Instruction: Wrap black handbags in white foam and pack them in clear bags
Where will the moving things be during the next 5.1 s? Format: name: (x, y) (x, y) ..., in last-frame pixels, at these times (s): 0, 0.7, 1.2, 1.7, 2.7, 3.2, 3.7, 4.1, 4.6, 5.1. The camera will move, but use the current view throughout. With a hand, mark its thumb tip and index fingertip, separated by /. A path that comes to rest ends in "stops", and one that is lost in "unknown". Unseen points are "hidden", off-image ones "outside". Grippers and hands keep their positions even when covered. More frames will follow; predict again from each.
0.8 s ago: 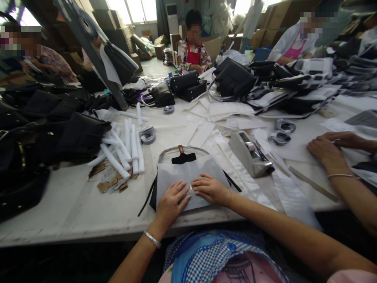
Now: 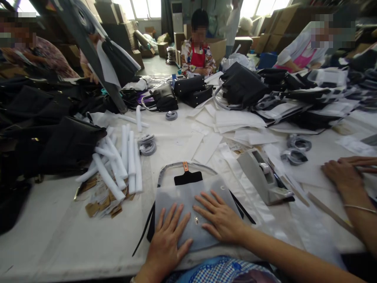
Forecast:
black handbag: (192, 204) (192, 204) (192, 204) (191, 205) (194, 207) (193, 213) stops
thin translucent foam sheet: (193, 209) (192, 200) (192, 200) (192, 203) (200, 215) (199, 227) (167, 211) stops
left hand: (188, 238)/(190, 215) (180, 207)/(183, 196) (186, 201)/(180, 198) (186, 197)/(183, 192) (196, 234)/(200, 210) (196, 235)/(196, 213) (189, 240)/(200, 233) (197, 247)/(203, 235) (198, 252)/(203, 235) (192, 244)/(201, 235)
right hand: (203, 228)/(193, 208) (207, 199)/(200, 189) (203, 198)/(207, 195) (199, 196)/(205, 194) (189, 175)/(186, 160) (205, 215)/(193, 215) (205, 219)/(192, 216) (201, 220)/(192, 217) (194, 221)/(196, 220) (210, 154)/(212, 151)

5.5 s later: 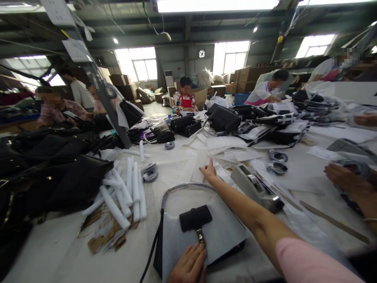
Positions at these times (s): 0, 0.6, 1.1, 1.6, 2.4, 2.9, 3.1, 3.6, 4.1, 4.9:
thin translucent foam sheet: (199, 237) (199, 237) (199, 237) (199, 237) (199, 237) (199, 237) (199, 237) (179, 230) (176, 229) (175, 227)
white rectangular foam pad: (202, 164) (198, 231) (200, 232) (200, 237) (201, 239) (205, 233) (204, 231) (200, 228) (199, 230) (202, 234)
white foam tube: (143, 197) (143, 197) (143, 197) (143, 197) (143, 197) (157, 175) (167, 195) (225, 263) (227, 249) hidden
left hand: (201, 264)/(207, 252) (204, 267)/(208, 252) (204, 270)/(209, 253) (204, 267)/(212, 251) (207, 259)/(205, 235) (204, 256)/(204, 231) (197, 253)/(205, 230) (206, 254)/(207, 229) (205, 258)/(206, 230) (206, 258)/(210, 233)
right hand: (201, 167)/(203, 157) (206, 250)/(193, 235) (209, 249)/(196, 240) (210, 252)/(198, 241) (142, 205)/(146, 187) (162, 191)/(160, 190) (207, 206)/(199, 198) (265, 255)/(250, 247) (248, 245)/(239, 237) (234, 235)/(217, 231)

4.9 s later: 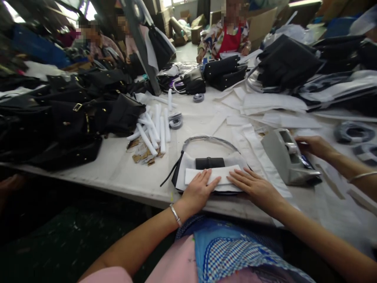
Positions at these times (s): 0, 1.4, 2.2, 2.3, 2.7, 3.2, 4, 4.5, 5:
black handbag: (210, 173) (210, 173) (210, 173) (210, 173) (209, 175) (206, 174) (202, 169) stops
white rectangular foam pad: (212, 177) (212, 176) (212, 176) (211, 176) (208, 177) (203, 173) (200, 170) (201, 170) (204, 170)
left hand: (211, 191)/(220, 178) (207, 188)/(219, 177) (216, 189)/(227, 179) (216, 189)/(227, 179) (215, 188)/(227, 179) (216, 188)/(219, 173) (209, 181)/(214, 168) (210, 182)/(217, 170) (212, 182)/(223, 174)
right hand: (242, 186)/(226, 178) (239, 189)/(228, 175) (263, 199)/(264, 187) (263, 201)/(264, 188) (250, 195)/(248, 186) (244, 186)/(243, 177) (254, 185)/(252, 185) unknown

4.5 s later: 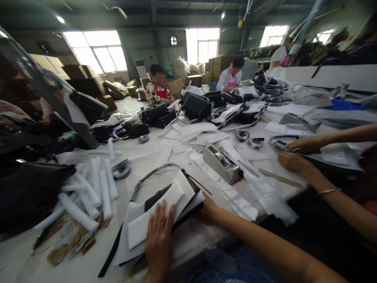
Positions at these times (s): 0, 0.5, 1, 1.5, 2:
left hand: (172, 222)/(172, 204) (175, 221)/(181, 205) (174, 229)/(181, 213) (178, 230)/(182, 214) (178, 229)/(182, 214)

